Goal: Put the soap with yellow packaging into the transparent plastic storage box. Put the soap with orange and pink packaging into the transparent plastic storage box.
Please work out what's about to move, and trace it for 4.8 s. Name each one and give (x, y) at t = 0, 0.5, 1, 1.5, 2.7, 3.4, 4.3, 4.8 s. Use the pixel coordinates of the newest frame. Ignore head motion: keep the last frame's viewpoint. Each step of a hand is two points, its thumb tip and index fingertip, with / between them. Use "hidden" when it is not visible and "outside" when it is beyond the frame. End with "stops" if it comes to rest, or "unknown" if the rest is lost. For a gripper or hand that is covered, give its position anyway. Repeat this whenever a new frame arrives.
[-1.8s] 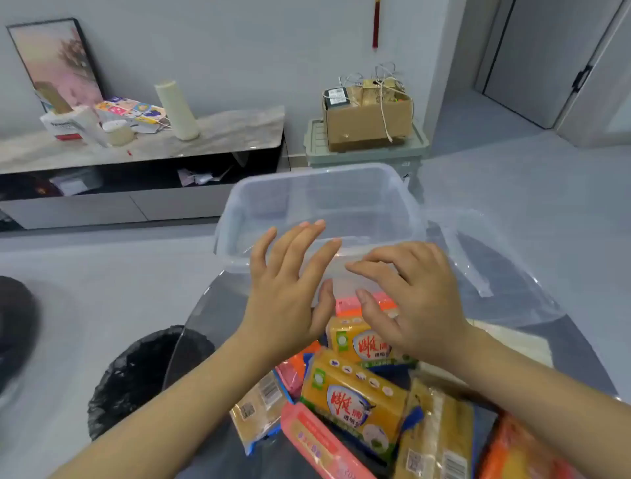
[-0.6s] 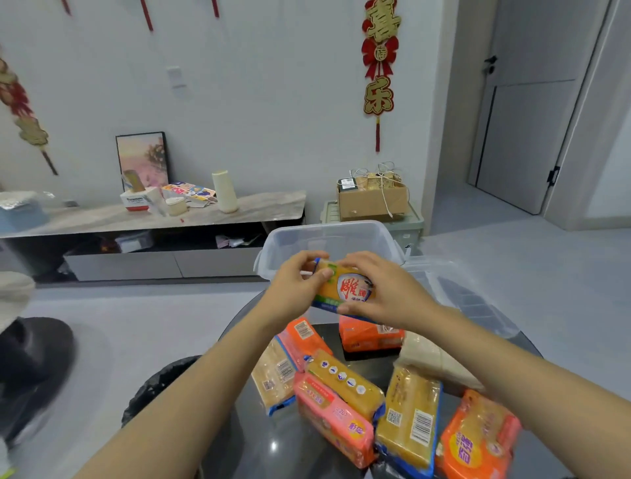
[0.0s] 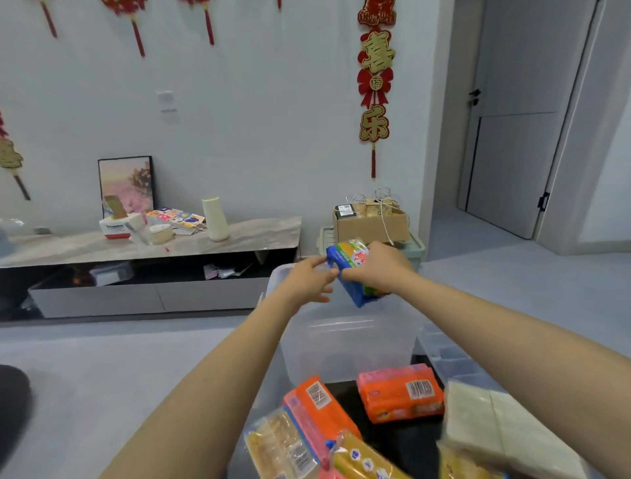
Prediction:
yellow-wrapped soap bar: (357, 272) (368, 321) (385, 331) (390, 334) stops
yellow-wrapped soap bar: (367, 464) (367, 464) (367, 464) (367, 464) (363, 472) (394, 355) hidden hidden
orange and pink soap bar: (399, 393) (399, 393) (399, 393) (399, 393) (386, 376) (405, 311) (345, 327) (354, 325)
left hand: (338, 270)/(336, 259) (351, 304)/(360, 314) (356, 319)/(373, 323) (383, 317)/(390, 303) (381, 468)/(368, 448) (420, 297)/(413, 311) (326, 320)/(336, 322) (338, 310)/(341, 315)
right hand: (338, 273)/(362, 262) (370, 312)/(374, 306) (381, 307)/(381, 310) (398, 327)/(385, 322) (375, 391)/(380, 352) (409, 278)/(405, 295) (354, 313)/(349, 321) (358, 300)/(365, 309)

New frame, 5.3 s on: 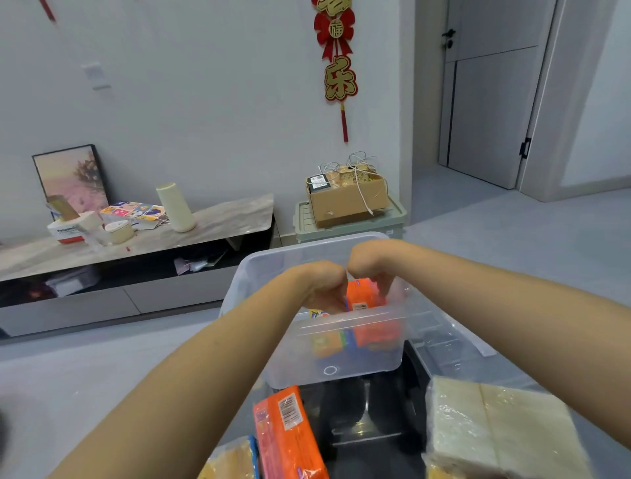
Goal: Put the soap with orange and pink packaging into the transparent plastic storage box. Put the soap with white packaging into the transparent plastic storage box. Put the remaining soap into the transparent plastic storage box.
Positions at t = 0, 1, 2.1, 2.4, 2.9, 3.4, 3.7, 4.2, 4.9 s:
orange and pink soap bar: (372, 313) (377, 329) stops
white-wrapped soap pack: (498, 429) (473, 418) (302, 227) (286, 270) (287, 328) (283, 348) stops
yellow soap bar with blue edges: (231, 462) (231, 462) (231, 462) (231, 462) (231, 462) (231, 462) (231, 462) outside (296, 299)
orange and pink soap bar: (289, 437) (289, 437) (289, 437) (289, 437) (289, 437) (289, 437) (289, 437) (284, 444) (351, 275)
left hand: (336, 294)/(350, 300) outside/(468, 385) (291, 204)/(290, 216) (272, 251)/(275, 258) (279, 304)/(277, 308) (267, 330)/(291, 307) outside/(253, 444) outside (284, 308)/(294, 298)
right hand: (359, 271)/(366, 288) outside/(454, 384) (298, 194)/(284, 215) (287, 253)/(280, 271) (299, 297)/(295, 313) (301, 309)/(282, 302) (297, 459)/(325, 476) (260, 473)/(291, 436) (339, 277)/(347, 274)

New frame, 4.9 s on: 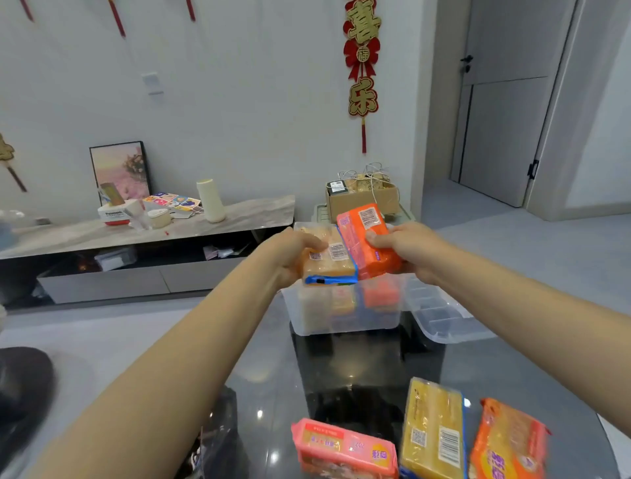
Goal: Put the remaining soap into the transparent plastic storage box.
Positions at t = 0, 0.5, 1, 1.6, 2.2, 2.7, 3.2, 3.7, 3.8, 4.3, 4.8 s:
yellow soap bar with blue edges: (328, 255) (344, 278) (347, 296) (346, 304) stops
orange and pink soap bar: (368, 241) (372, 252) (366, 263) (344, 274) (346, 282) stops
orange and pink soap bar: (345, 451) (345, 451) (345, 451) (345, 451) (345, 451) (351, 447) (338, 367) (336, 237) (337, 246) (343, 262) (352, 255)
yellow soap bar with blue edges: (434, 431) (434, 431) (434, 431) (434, 431) (434, 431) (420, 418) (411, 355) (378, 231) (377, 236) (374, 266) (380, 264)
left hand: (323, 254)/(331, 247) (347, 265)/(340, 256) (338, 272)/(334, 271) (341, 270)/(338, 273) (374, 339)/(381, 334) outside/(379, 437) (357, 353)/(342, 347) (344, 216)/(332, 231) (344, 228)/(325, 237) (357, 258)/(332, 248) (367, 246)/(345, 248)
right hand: (361, 237)/(365, 240) (371, 235)/(366, 233) (369, 245)/(367, 250) (358, 269)/(346, 268) (381, 336)/(367, 326) outside/(395, 394) (414, 411)/(396, 307) (376, 257)/(365, 191) (376, 258)/(362, 198) (372, 270)/(357, 258) (378, 242)/(369, 239)

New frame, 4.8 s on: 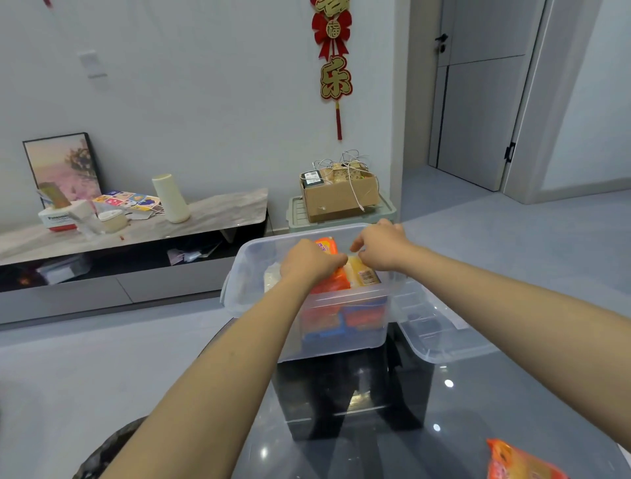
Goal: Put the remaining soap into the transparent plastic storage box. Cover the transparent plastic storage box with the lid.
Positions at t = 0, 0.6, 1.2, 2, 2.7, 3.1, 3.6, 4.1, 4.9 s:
orange and pink soap bar: (328, 265) (362, 262) stops
yellow soap bar with blue edges: (362, 274) (366, 298) stops
orange and pink soap bar: (521, 464) (521, 464) outside (442, 441) (310, 249) (320, 272) stops
transparent plastic lid: (449, 316) (449, 316) (449, 316) (449, 316) (449, 316) (449, 316) (449, 316) (453, 305) (514, 285)
left hand: (345, 255)/(320, 257) (358, 257)/(353, 243) outside/(484, 463) (458, 470)/(441, 435) (302, 247)/(300, 244) (319, 282)/(308, 280) (358, 256)/(365, 251) (460, 359)/(455, 352) (562, 273)/(541, 222)
right hand: (359, 250)/(347, 246) (379, 258)/(364, 253) outside/(484, 433) (471, 471)/(467, 398) (313, 245)/(317, 233) (329, 264)/(329, 257) (371, 263)/(363, 249) (483, 357)/(471, 342) (585, 276)/(580, 278)

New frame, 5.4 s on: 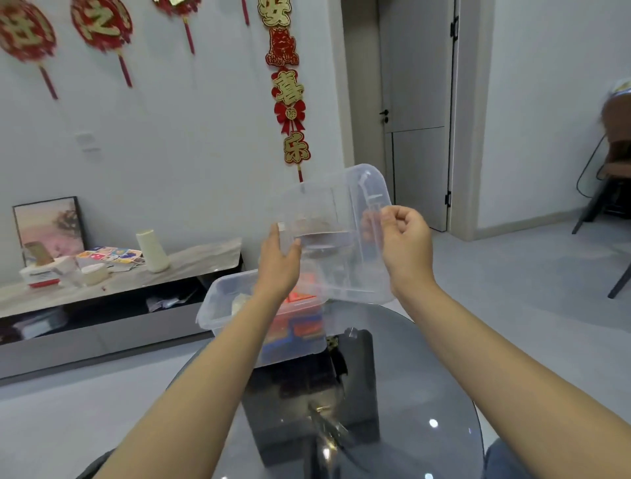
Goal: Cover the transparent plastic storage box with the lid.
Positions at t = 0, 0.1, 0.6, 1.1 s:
transparent plastic lid: (330, 237) (312, 236) (271, 276) (274, 291)
left hand: (297, 237)/(273, 221) (277, 239)/(250, 225) (217, 280)/(211, 291) (212, 296)/(198, 298)
right hand: (381, 204)/(376, 211) (371, 201)/(362, 209) (322, 256)/(313, 262) (319, 266)/(315, 267)

